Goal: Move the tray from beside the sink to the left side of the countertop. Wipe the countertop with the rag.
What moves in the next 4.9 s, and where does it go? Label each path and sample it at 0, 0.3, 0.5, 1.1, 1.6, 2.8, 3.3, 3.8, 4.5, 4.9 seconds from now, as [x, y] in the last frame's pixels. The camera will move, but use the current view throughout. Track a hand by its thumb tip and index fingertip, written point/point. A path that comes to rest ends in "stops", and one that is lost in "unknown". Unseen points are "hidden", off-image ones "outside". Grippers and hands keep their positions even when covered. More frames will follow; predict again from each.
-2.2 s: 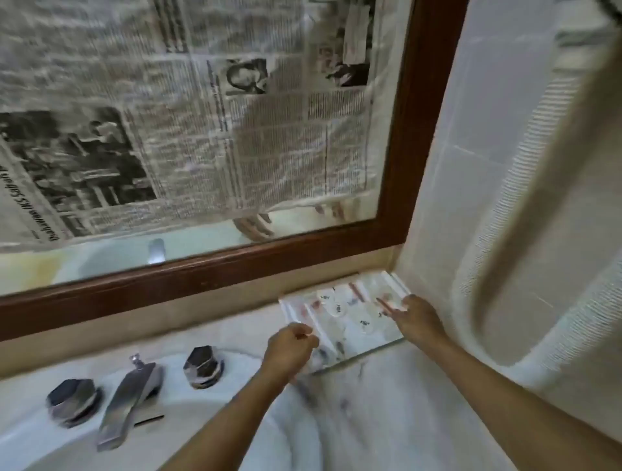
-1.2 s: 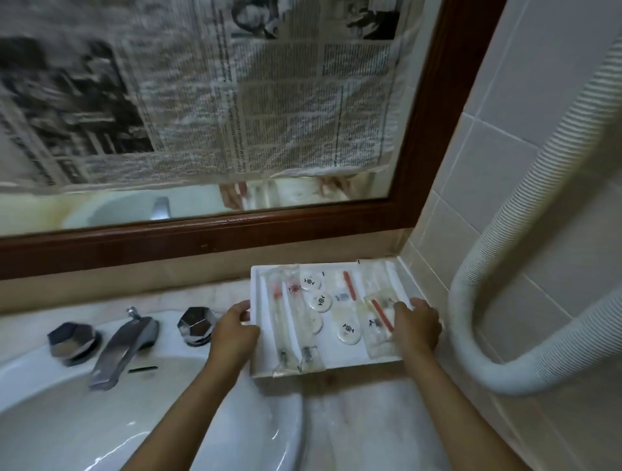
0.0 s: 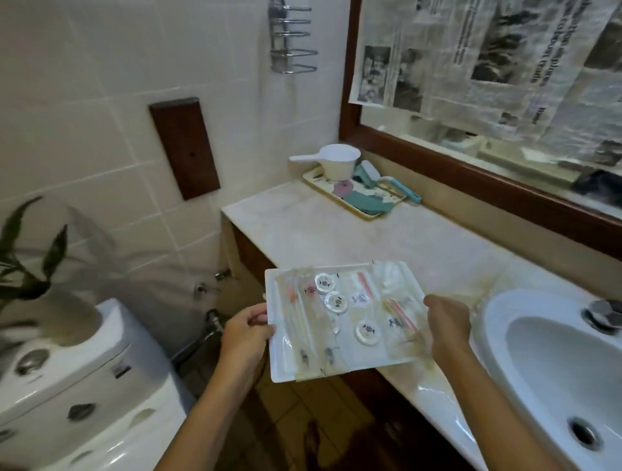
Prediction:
white tray of toiletries: [348, 319] [301, 266] [286, 244] [276, 218] [278, 214] [275, 209] stops
green rag: [367, 202] [367, 202] [367, 202] [367, 202] [367, 202] [363, 206] [379, 202] [488, 253] [527, 267] [478, 264]
left hand: [274, 328]/[275, 307] [239, 273]/[240, 257] [232, 251]/[232, 239] [237, 224]/[243, 226] [240, 221]/[243, 220] [329, 236]/[335, 230] [327, 237]/[333, 232] [369, 244]/[374, 235] [379, 246]/[377, 238] [379, 246]/[377, 238]
right hand: [429, 304]/[425, 310] [360, 248]/[358, 255] [335, 221]/[332, 221] [305, 194]/[308, 198] [293, 188]/[302, 190] [372, 200]/[377, 196] [387, 205]/[387, 201] [501, 248]/[500, 242] [510, 260]/[527, 262] [464, 261]/[476, 258]

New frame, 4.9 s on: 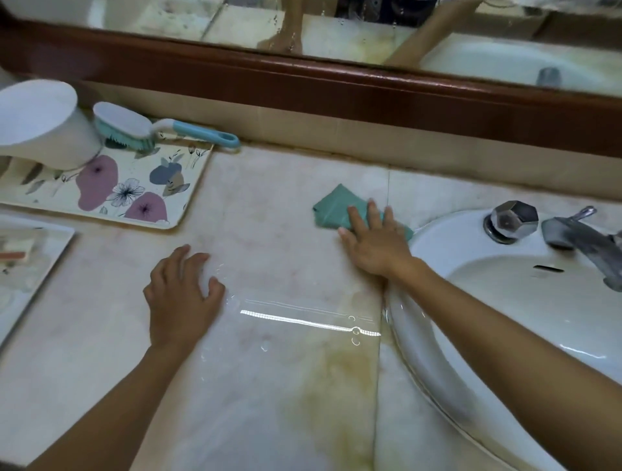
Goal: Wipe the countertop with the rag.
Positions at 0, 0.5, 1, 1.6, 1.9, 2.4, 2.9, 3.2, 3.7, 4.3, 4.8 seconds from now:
green rag: [358, 216] [345, 206] [312, 275] [227, 375] [248, 290] [248, 434] [179, 464] [302, 432] [280, 279] [332, 304] [351, 349]
left hand: [214, 282]/[205, 259] [211, 280]/[205, 258] [212, 281]/[205, 259] [116, 367]/[110, 341] [123, 356]/[118, 330] [116, 354]/[118, 332] [122, 355]/[120, 330] [125, 355]/[120, 330] [218, 317]/[213, 291] [220, 320]/[214, 295] [221, 324]/[216, 294]
right hand: [342, 229]/[351, 207] [326, 213]/[337, 186] [304, 282]/[295, 252] [221, 391]/[203, 355] [229, 290]/[232, 259] [244, 446]/[227, 402] outside/[158, 421] [285, 429]/[284, 382] [264, 284]/[261, 254] [316, 312]/[312, 279] [329, 346]/[329, 310]

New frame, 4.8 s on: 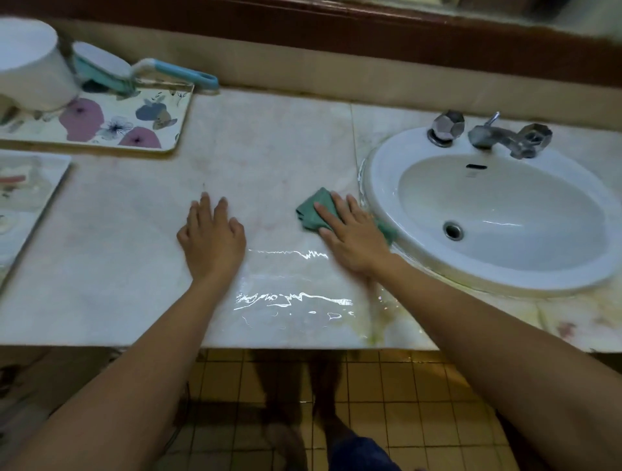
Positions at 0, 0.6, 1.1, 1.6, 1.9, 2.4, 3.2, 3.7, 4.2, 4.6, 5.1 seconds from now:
green rag: [342, 218] [343, 240] [310, 308] [331, 261] [301, 185] [365, 238] [425, 297] [388, 317] [560, 324] outside outside
left hand: [229, 222]/[220, 202] [200, 252]/[193, 231] [201, 251]/[194, 231] [255, 227]/[252, 209] [255, 228]/[251, 212] [256, 229]/[253, 213] [278, 245]/[282, 227] [272, 243]/[281, 227] [428, 274]/[435, 258] [580, 279]/[579, 267] [603, 262]/[583, 255]
right hand: [323, 227]/[319, 202] [326, 251]/[317, 223] [297, 329]/[279, 296] [310, 273]/[305, 242] [284, 192]/[280, 171] [346, 249]/[343, 221] [402, 296]/[407, 264] [370, 328]/[364, 292] [559, 336]/[560, 309] outside outside

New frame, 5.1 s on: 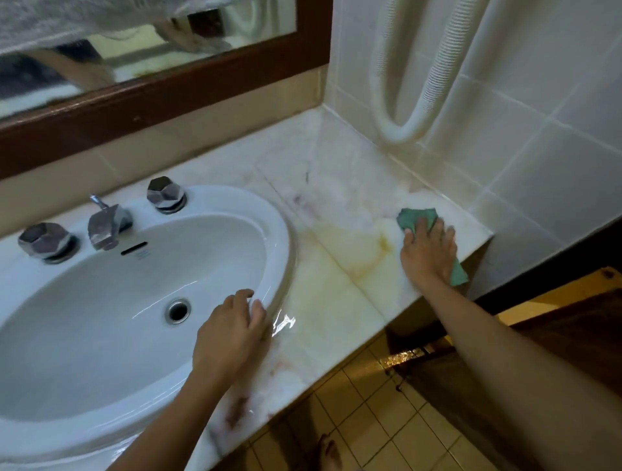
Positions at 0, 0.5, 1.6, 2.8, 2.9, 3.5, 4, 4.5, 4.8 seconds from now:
green rag: [430, 243] [344, 238] [326, 290] [128, 454] [86, 461] outside [304, 364] [424, 246] [381, 186]
left hand: [251, 303]/[251, 293] [251, 300]/[251, 293] [241, 311]/[252, 299] outside outside outside [118, 439]/[122, 414] [275, 276]/[265, 258] [282, 241]/[262, 244]
right hand: [411, 230]/[426, 218] [325, 244]/[318, 222] [298, 296]/[301, 267] outside/[89, 454] outside/[48, 464] outside [302, 376]/[282, 347] [407, 239]/[416, 226] [358, 183]/[369, 168]

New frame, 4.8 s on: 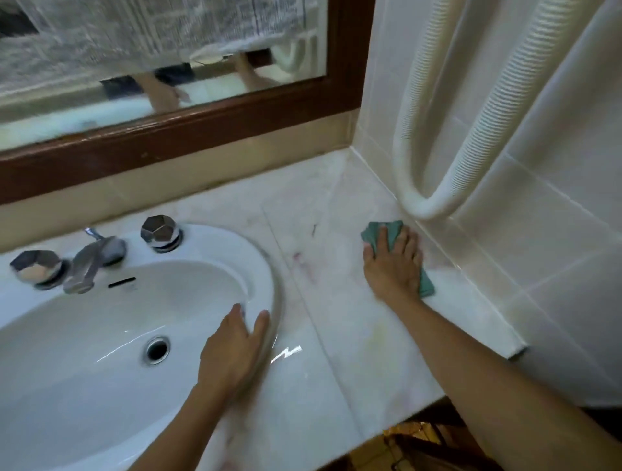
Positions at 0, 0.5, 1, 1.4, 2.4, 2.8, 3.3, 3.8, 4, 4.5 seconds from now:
green rag: [396, 254] [313, 214] [390, 228] [320, 313] [412, 316] [313, 353] outside outside outside outside
left hand: [262, 312]/[245, 305] [264, 309]/[248, 309] [264, 309]/[245, 302] [260, 309]/[244, 326] [223, 391]/[216, 378] [200, 464]/[191, 423] outside outside outside outside
right hand: [369, 247]/[386, 230] [293, 218]/[291, 200] [370, 226]/[377, 210] [294, 321]/[296, 289] [384, 314]/[390, 285] [282, 358]/[288, 322] outside/[181, 453] outside outside outside

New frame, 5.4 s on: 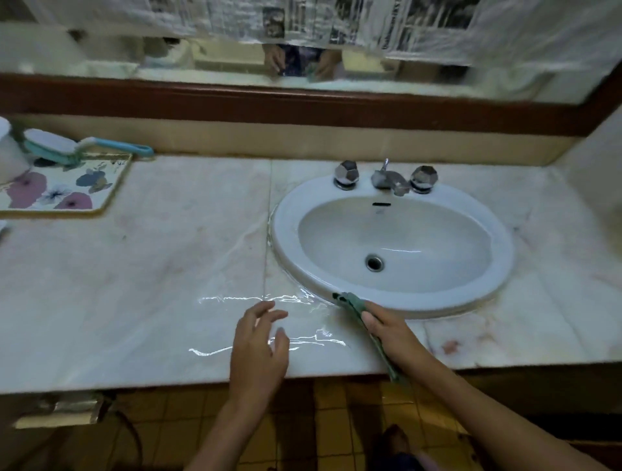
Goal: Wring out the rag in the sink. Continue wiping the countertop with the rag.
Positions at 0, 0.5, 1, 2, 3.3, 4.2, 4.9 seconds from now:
green rag: [369, 332] [461, 268] [459, 208] [440, 194] [411, 204] [537, 313] [607, 281]
left hand: [278, 329]/[287, 314] [410, 264]/[434, 225] [414, 211]/[412, 196] [453, 216]/[445, 208] [410, 236]/[408, 221] [477, 287]/[491, 277] [520, 265]/[499, 241]
right hand: [362, 314]/[351, 299] [445, 246]/[425, 244] [456, 224]/[471, 212] [448, 201]/[447, 180] [434, 200]/[421, 174] [556, 309]/[515, 288] [599, 279]/[587, 271]

